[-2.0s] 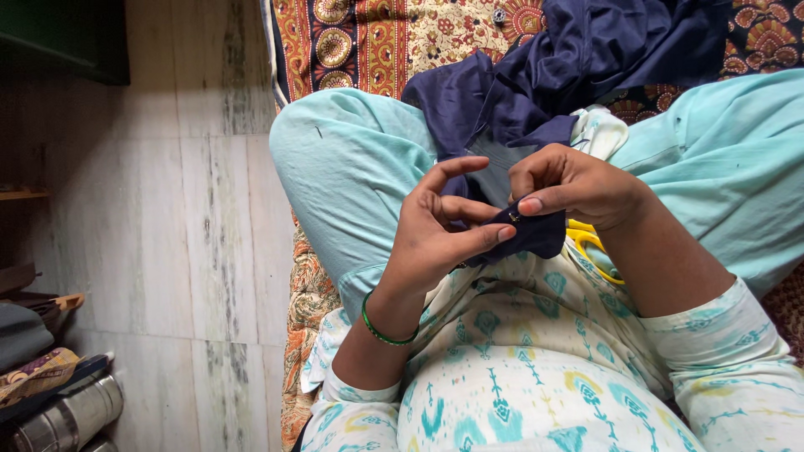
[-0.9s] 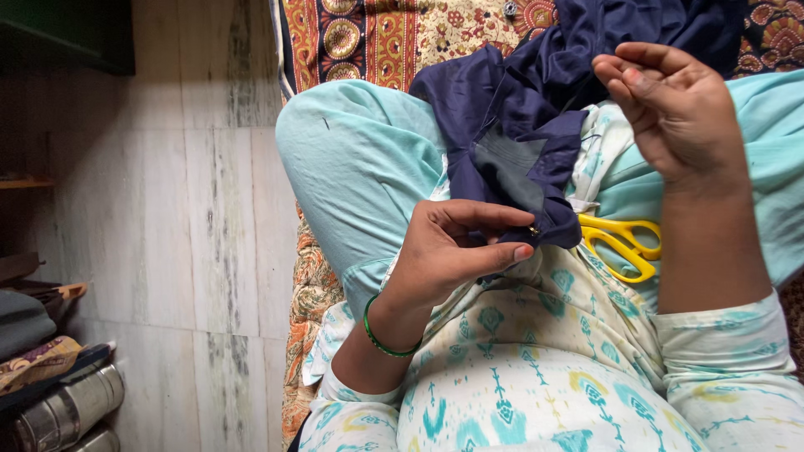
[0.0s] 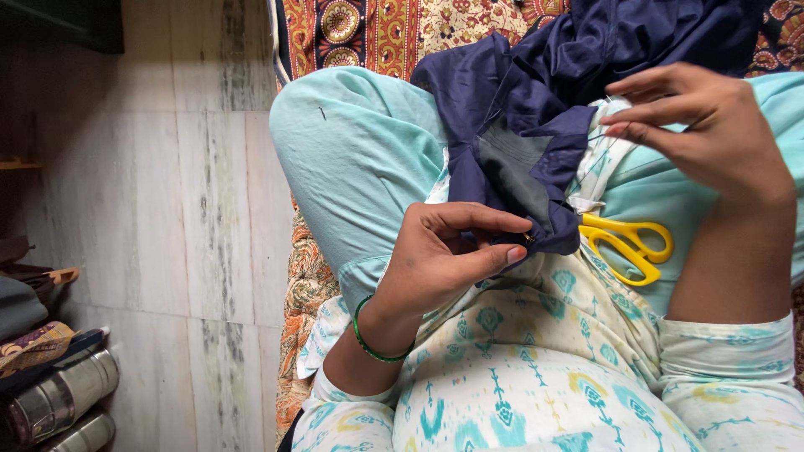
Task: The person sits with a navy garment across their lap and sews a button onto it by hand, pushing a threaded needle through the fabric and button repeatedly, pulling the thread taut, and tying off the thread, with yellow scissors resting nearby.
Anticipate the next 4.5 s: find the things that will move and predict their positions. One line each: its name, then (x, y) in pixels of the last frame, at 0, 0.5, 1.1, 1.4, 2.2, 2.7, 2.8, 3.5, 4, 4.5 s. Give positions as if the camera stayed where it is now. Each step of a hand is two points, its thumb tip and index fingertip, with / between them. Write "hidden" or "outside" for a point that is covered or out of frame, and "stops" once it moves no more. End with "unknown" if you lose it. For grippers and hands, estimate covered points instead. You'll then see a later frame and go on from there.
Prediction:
navy garment: (534, 88) (523, 91) (517, 92) (521, 95) (518, 97) (518, 100) (516, 101) (507, 102) (507, 103) (516, 103)
threaded sewing needle: (609, 99) (727, 61) (566, 244) (564, 249) (572, 266) (578, 277) (578, 278) (571, 285) (580, 294) hidden
left hand: (518, 256)/(526, 228) (520, 252)/(529, 230) (533, 250)/(551, 231) (537, 255)/(554, 238) (540, 270)/(558, 251) (545, 279)/(561, 266) (545, 281)/(561, 268) (542, 284)/(559, 268) (546, 286)/(561, 275) (541, 269)/(552, 218)
right hand: (619, 137)/(612, 120) (729, 85)/(709, 75) (624, 272)/(581, 234) (630, 282)/(576, 241) (618, 284)/(592, 256) (606, 289)/(594, 273) (601, 290)/(590, 275) (604, 298)/(588, 282) (601, 298)/(589, 288) (590, 293)/(560, 232)

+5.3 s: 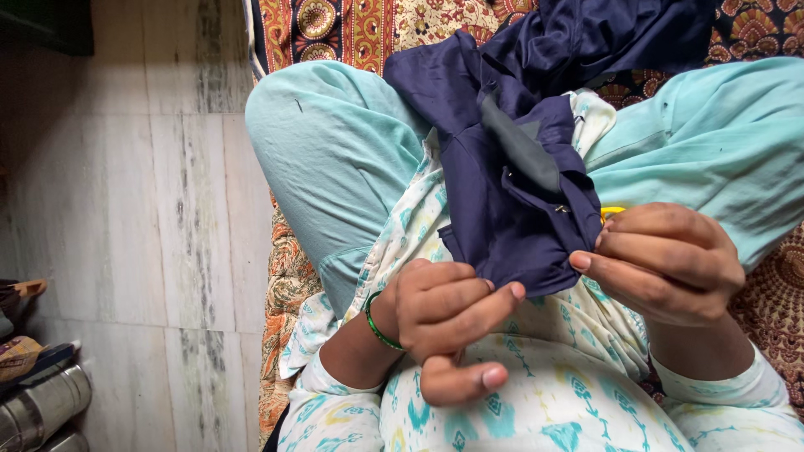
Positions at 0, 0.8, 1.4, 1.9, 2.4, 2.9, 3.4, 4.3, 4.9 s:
navy garment: (515, 80) (506, 95) (505, 92) (516, 89) (531, 70) (538, 72) (547, 77) (547, 75) (538, 73)
threaded sewing needle: hidden (553, 254) (550, 254) (532, 224) (482, 99) (599, 200) (582, 225) (579, 222) (580, 234)
left hand: (494, 314)/(489, 359) (528, 263)/(518, 242) (526, 256)/(530, 236) (509, 230)/(529, 213) (474, 110)/(468, 103) (523, 179)/(528, 150) (558, 237)/(557, 185) (549, 223)/(554, 196) (546, 226)/(553, 211)
right hand: (574, 258)/(582, 255) (565, 259)/(606, 247) (568, 244)/(546, 225) (529, 249)/(528, 250) (532, 254)/(531, 247) (606, 212)/(617, 197) (595, 248)/(600, 218) (593, 257)/(594, 218) (582, 246)/(601, 236)

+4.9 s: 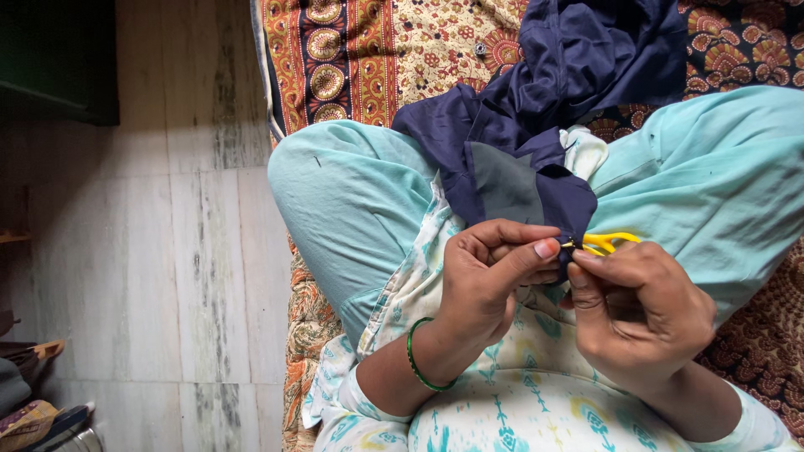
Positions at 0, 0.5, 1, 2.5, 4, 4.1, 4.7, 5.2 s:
navy garment: (520, 117) (522, 120) (516, 117) (502, 120) (505, 119) (511, 118) (519, 122) (519, 125)
threaded sewing needle: (572, 251) (569, 261) (568, 267) (567, 281) (547, 234) (551, 239) (553, 247) (552, 246)
left hand: (541, 246)/(547, 233) (537, 249)/(541, 239) (535, 257)/(538, 243) (531, 271)/(534, 259) (520, 231)/(523, 212) (524, 236)/(530, 214) (546, 253)/(528, 217) (542, 249)/(540, 228)
right hand: (575, 261)/(590, 251) (574, 277)/(607, 248) (569, 281)/(597, 252) (568, 295)/(584, 276) (532, 293)/(574, 260) (527, 276)/(563, 247) (581, 261)/(574, 253) (570, 218)/(577, 206)

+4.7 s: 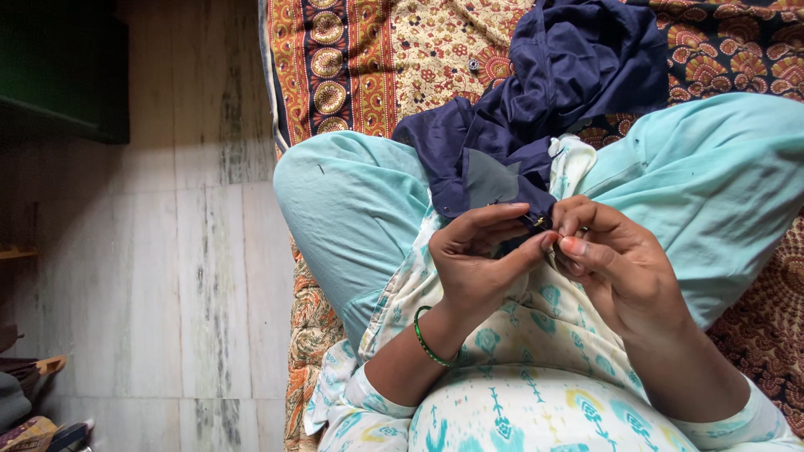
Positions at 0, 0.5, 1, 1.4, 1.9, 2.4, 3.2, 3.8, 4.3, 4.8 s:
threaded sewing needle: (549, 236) (548, 236) (543, 238) (535, 222) (537, 230) (544, 237) (559, 129) (541, 167) (562, 90) (579, 216)
left hand: (543, 242)/(525, 209) (539, 239)/(537, 219) (531, 241)/(536, 223) (521, 222)/(523, 202) (522, 237)/(522, 207) (522, 241)/(519, 213) (521, 252)/(495, 191) (508, 246)/(480, 187) (517, 247)/(509, 211) (525, 248)/(529, 227)
right hand: (576, 249)/(569, 242) (565, 210)/(571, 199) (557, 209)/(560, 198) (541, 238)/(547, 229) (529, 258)/(539, 251) (532, 258)/(556, 230) (578, 117)/(563, 122) (536, 152)/(550, 166) (565, 94)/(580, 75) (594, 228)/(593, 210)

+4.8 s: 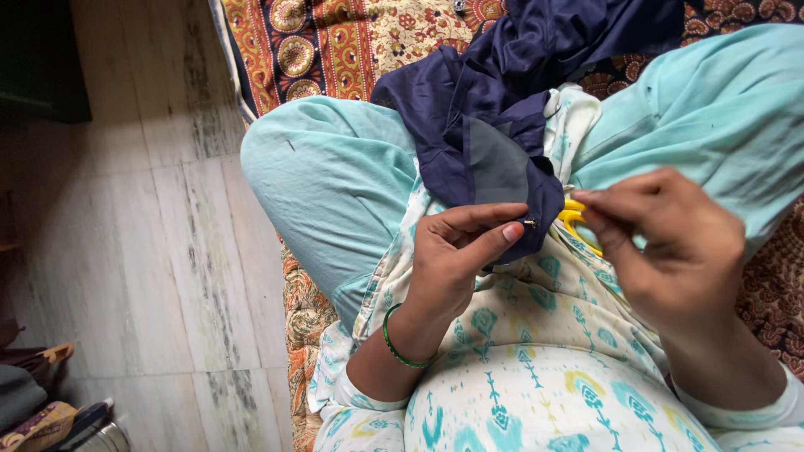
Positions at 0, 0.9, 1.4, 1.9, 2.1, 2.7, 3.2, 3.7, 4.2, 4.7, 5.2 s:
threaded sewing needle: (572, 198) (566, 227) (562, 228) (567, 253) (559, 253) (534, 234) (522, 230) (533, 244) (515, 217) (523, 226) (530, 221)
left hand: (514, 235)/(517, 209) (548, 240)/(541, 203) (545, 243)/(540, 205) (543, 259)/(548, 228) (542, 264)/(543, 231) (525, 243)/(529, 220) (507, 235)/(518, 218) (521, 250)/(531, 237) (512, 226)/(510, 204) (506, 230)/(509, 204) (517, 249)/(499, 206)
right hand: (590, 210)/(587, 191) (582, 258)/(576, 224) (573, 238)/(578, 220) (568, 267)/(591, 232) (563, 274)/(583, 199) (560, 231)/(561, 221) (547, 231)/(546, 212) (561, 233)/(554, 222) (536, 243)/(546, 237) (515, 265)/(522, 260) (546, 230)/(541, 219)

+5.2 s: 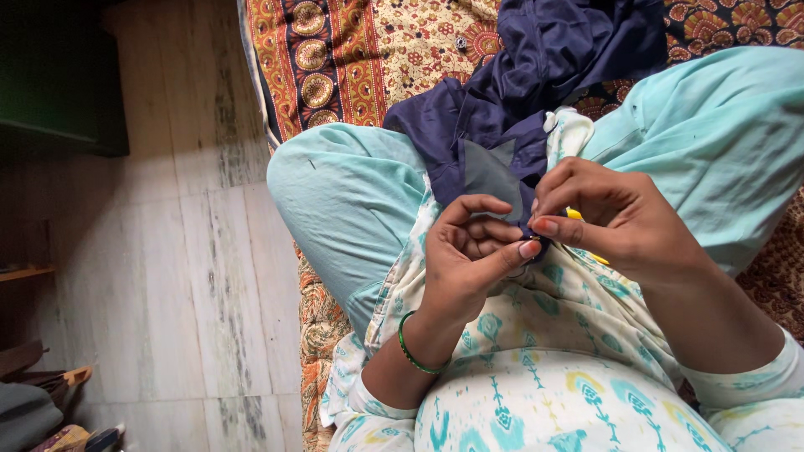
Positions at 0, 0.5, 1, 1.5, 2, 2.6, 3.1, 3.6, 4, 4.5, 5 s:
threaded sewing needle: (533, 220) (577, 90) (527, 209) (517, 108) (583, 161) (564, 227) (561, 228) (563, 236) (564, 252) (544, 241) (533, 238)
left hand: (521, 248)/(504, 209) (518, 256)/(498, 209) (517, 230)/(487, 192) (531, 242)/(535, 210) (530, 237)/(530, 205) (547, 237)/(540, 205) (545, 238)/(539, 206) (545, 249)/(542, 219) (550, 263)/(552, 235) (536, 252)/(537, 232) (515, 246)/(525, 231)
right hand: (547, 227)/(542, 218) (581, 116)/(581, 109) (520, 197)/(546, 197) (520, 111)/(533, 93) (597, 183)/(603, 170) (576, 247)/(576, 220) (574, 248)/(572, 222) (567, 243)/(583, 235) (574, 267)/(601, 202) (564, 223)/(559, 214) (552, 218)/(545, 205)

